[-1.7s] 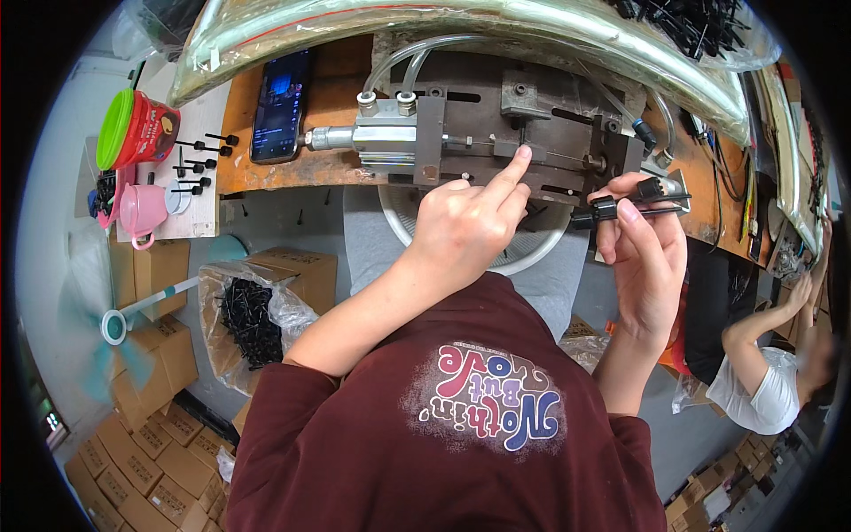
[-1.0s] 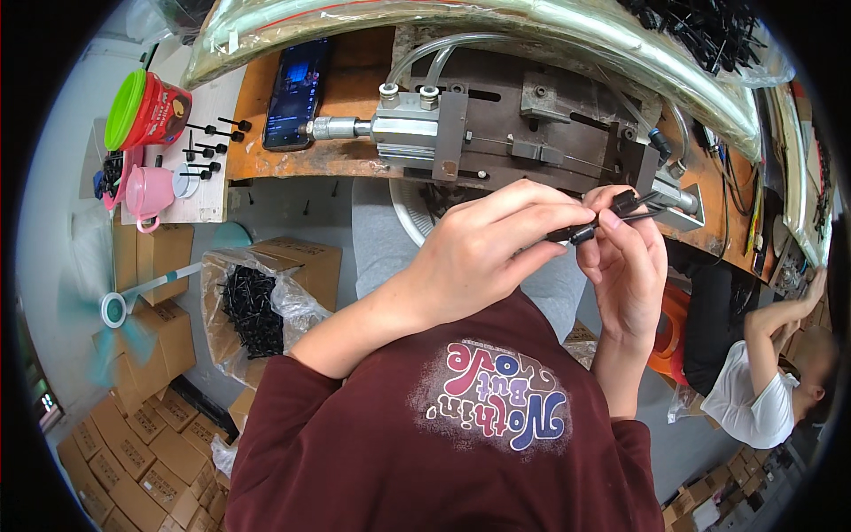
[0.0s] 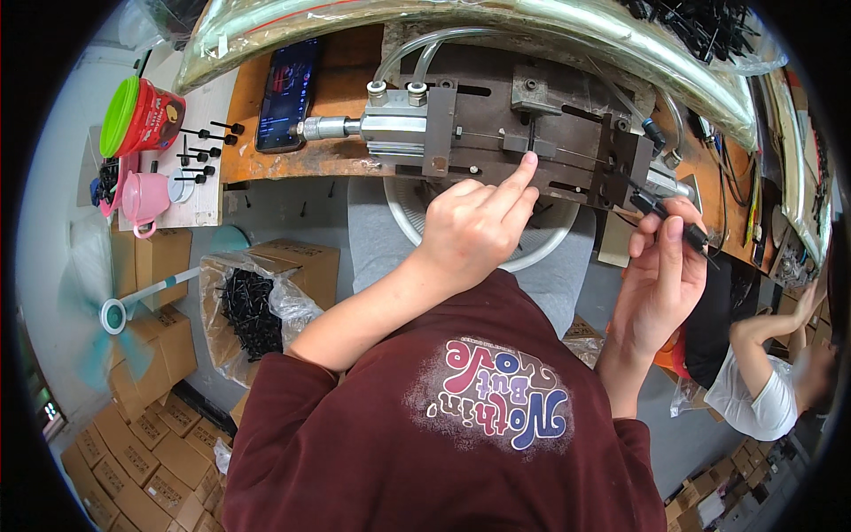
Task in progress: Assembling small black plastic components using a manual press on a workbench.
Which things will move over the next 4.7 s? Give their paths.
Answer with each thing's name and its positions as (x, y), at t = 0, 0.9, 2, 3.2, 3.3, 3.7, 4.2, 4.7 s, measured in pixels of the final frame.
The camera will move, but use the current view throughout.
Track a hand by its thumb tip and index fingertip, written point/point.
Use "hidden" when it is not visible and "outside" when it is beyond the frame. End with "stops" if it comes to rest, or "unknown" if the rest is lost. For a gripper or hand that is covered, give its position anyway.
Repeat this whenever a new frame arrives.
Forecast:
black plastic stem with cap: (531, 138) (527, 159) hidden hidden hidden hidden hidden hidden
black plastic stem with cap: (657, 211) (575, 227) (526, 166) hidden hidden hidden hidden hidden
black plastic stem with cap: (691, 235) (594, 260) (585, 233) (529, 140) (526, 159) hidden hidden hidden
black plastic stem with cap: hidden hidden hidden hidden hidden hidden outside (533, 203)
left hand: (517, 214)/(523, 194) (569, 264)/(574, 227) (545, 284)/(560, 250) (523, 211)/(523, 193) (529, 236)/(527, 216) (528, 304)/(540, 242) (531, 222)/(520, 144) (506, 233)/(534, 186)
right hand: (671, 223)/(669, 200) (578, 232)/(576, 198) (569, 219)/(584, 244) outside outside outside outside (582, 191)/(574, 160)

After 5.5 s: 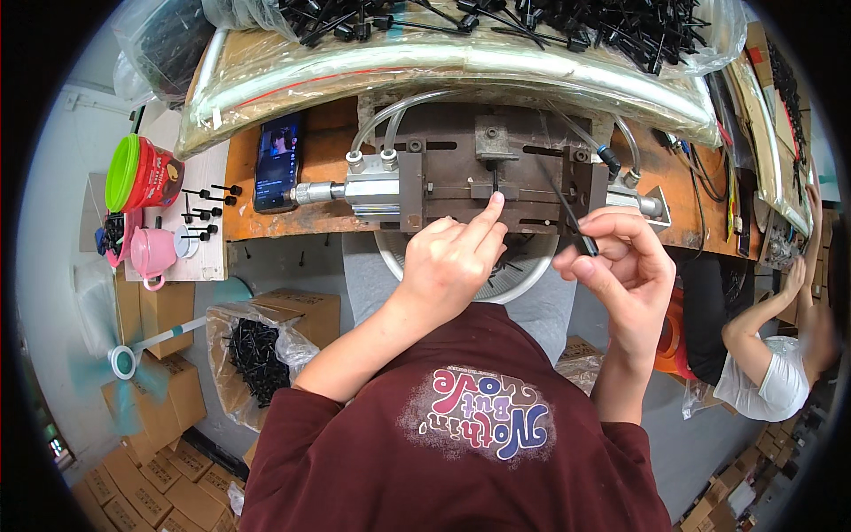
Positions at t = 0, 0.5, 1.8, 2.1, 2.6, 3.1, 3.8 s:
black plastic stem with cap: (496, 182) (497, 206) hidden hidden hidden hidden hidden
black plastic stem with cap: (569, 215) (522, 213) hidden hidden hidden hidden hidden
black plastic stem with cap: hidden hidden (522, 13) (493, 191) (497, 179) (493, 211) hidden
black plastic stem with cap: hidden hidden hidden hidden (583, 105) (532, 229) (495, 183)
black plastic stem with cap: hidden hidden hidden hidden (577, 59) (563, 168) (570, 240)
black plastic stem with cap: hidden hidden hidden hidden (582, 63) (572, 168) (603, 225)
left hand: (495, 248)/(495, 231) (469, 102)/(460, 81) (508, 51)/(496, 17) (486, 268)/(492, 243) (488, 249)/(493, 232) (503, 285)/(523, 261) (490, 252)/(496, 228)
right hand: (569, 260)/(585, 228) (515, 266)/(521, 248) (527, 36)/(542, 29) (552, 37)/(563, 35) (584, 95)/(578, 97) (553, 213)/(537, 213) (593, 254)/(583, 244)

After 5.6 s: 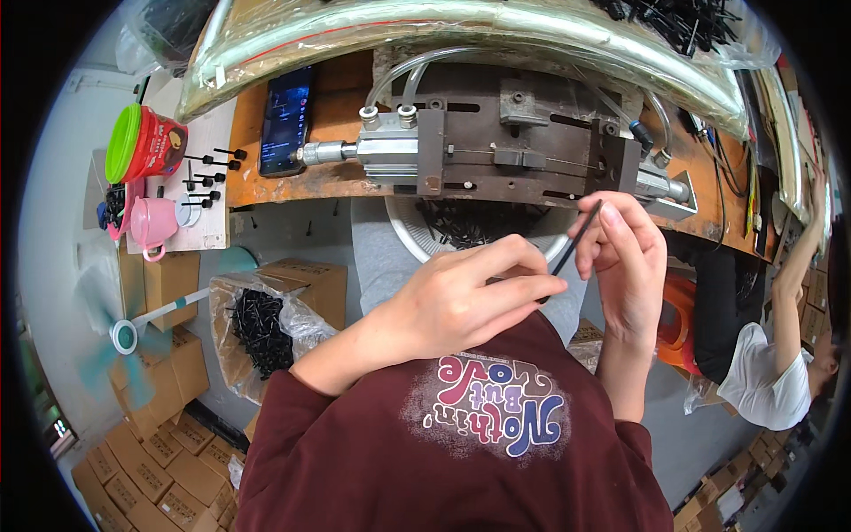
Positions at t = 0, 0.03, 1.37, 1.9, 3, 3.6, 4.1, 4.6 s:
black plastic stem with cap: (570, 249) (570, 248) (577, 246) (567, 247) (518, 147) hidden hidden hidden
black plastic stem with cap: hidden hidden hidden hidden hidden hidden (539, 17) (522, 158)
black plastic stem with cap: hidden hidden hidden hidden hidden hidden (575, 32) (608, 206)
left hand: (528, 302)/(561, 283) (526, 303)/(558, 283) (529, 315)/(546, 288) (523, 310)/(541, 281) (509, 217)/(515, 196) (524, 301)/(542, 245) (473, 181)/(457, 107) (513, 237)/(522, 212)
right hand: (603, 207)/(583, 202) (602, 207)/(582, 203) (620, 198)/(594, 198) (601, 206)/(581, 199) (604, 121)/(610, 112) outside (583, 29)/(578, 11) (599, 180)/(606, 145)

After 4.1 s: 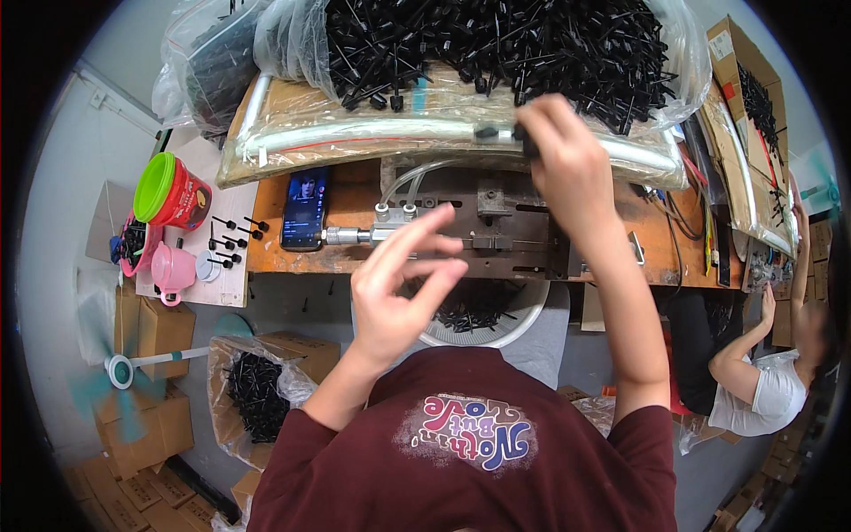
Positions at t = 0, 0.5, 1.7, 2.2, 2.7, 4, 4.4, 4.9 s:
black plastic stem with cap: (503, 133) (493, 245) (493, 256) hidden hidden hidden hidden hidden
black plastic stem with cap: (528, 144) (558, 274) (530, 269) (492, 243) (492, 235) hidden hidden hidden
black plastic stem with cap: hidden (568, 297) (532, 327) (540, 308) (523, 305) hidden hidden (453, 295)
black smartphone: (304, 209) (304, 209) (304, 209) (304, 209) (304, 209) (301, 196) (296, 189) (309, 206)
left hand: (456, 264)/(444, 211) (489, 307)/(495, 287) (507, 316)/(509, 299) (490, 298)/(492, 279) (486, 291)/(489, 275) (321, 194)/(292, 203) (315, 194)/(281, 180) (421, 282)/(427, 253)
right hand: (533, 140)/(529, 126) (552, 255)/(551, 228) (521, 309)/(520, 280) (514, 292)/(528, 261) (516, 311)/(531, 292) (488, 326)/(493, 311) (481, 322)/(493, 308) (459, 326)/(474, 305)

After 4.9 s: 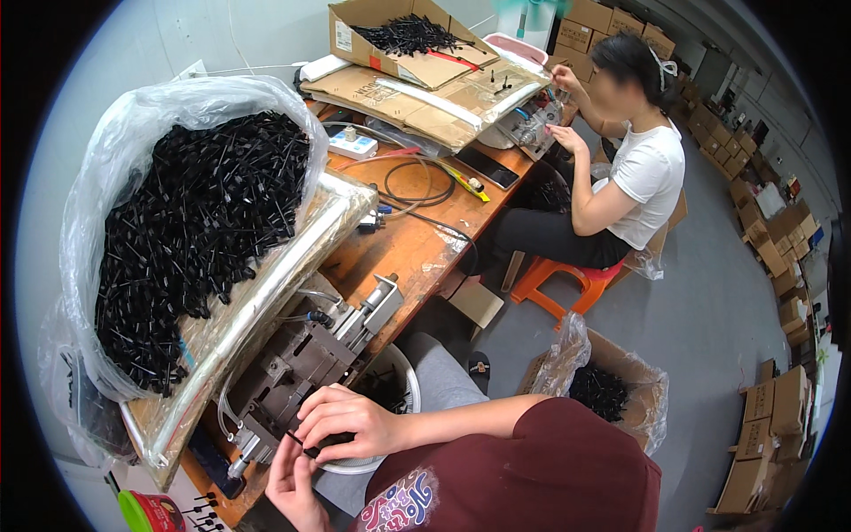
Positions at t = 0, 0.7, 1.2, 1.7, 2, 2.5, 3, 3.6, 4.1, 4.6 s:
black plastic stem with cap: (308, 446) (314, 425) (334, 422) (339, 420) (338, 424) (337, 429) (336, 425) (317, 417) (309, 385) (304, 378)
left hand: (291, 454)/(280, 434) (331, 450)/(318, 435) (365, 461)/(344, 447) (371, 461)/(352, 446) (370, 466)/(351, 451) unknown
right hand: (322, 462)/(313, 445) (298, 395)/(299, 402) (320, 386)/(309, 388) (321, 378)/(320, 392) (320, 383)/(318, 396) (322, 397)/(319, 405) (325, 410)/(316, 401) (300, 397)/(294, 391) (222, 254)/(213, 258) (218, 284)/(211, 279)

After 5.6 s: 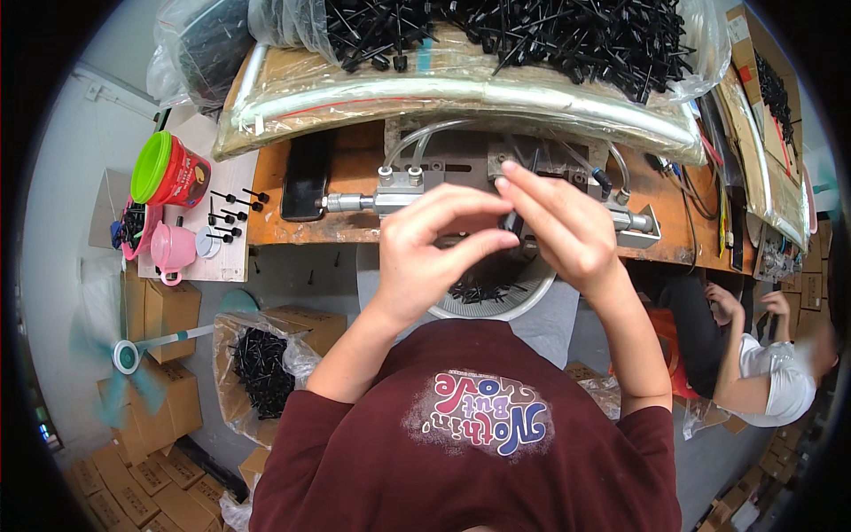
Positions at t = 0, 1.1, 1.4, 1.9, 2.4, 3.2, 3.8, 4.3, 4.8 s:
black plastic stem with cap: hidden (545, 260) (506, 213) (504, 200) hidden hidden hidden hidden hidden
black plastic stem with cap: hidden (554, 216) (570, 210) (588, 245) (508, 207) (504, 205) hidden hidden hidden
black plastic stem with cap: hidden hidden hidden hidden hidden (515, 34) (506, 209) (503, 204) (504, 198)
black plastic stem with cap: hidden hidden hidden hidden hidden hidden hidden (524, 64) (533, 84)
left hand: (503, 239)/(504, 200) (526, 300)/(538, 269) (503, 273)/(505, 251) (501, 261)/(503, 244) (507, 75)/(501, 49) (497, 48)/(494, 28) (518, 279)/(510, 231) (503, 269)/(504, 250) (503, 259)/(503, 243)
right hand: (525, 220)/(513, 179) (542, 268)/(546, 241) (560, 242)/(564, 223) (565, 260)/(589, 235) (508, 266)/(510, 252) (503, 244)/(515, 217) (559, 71)/(570, 63) (531, 67)/(540, 56) (530, 95)/(529, 76)

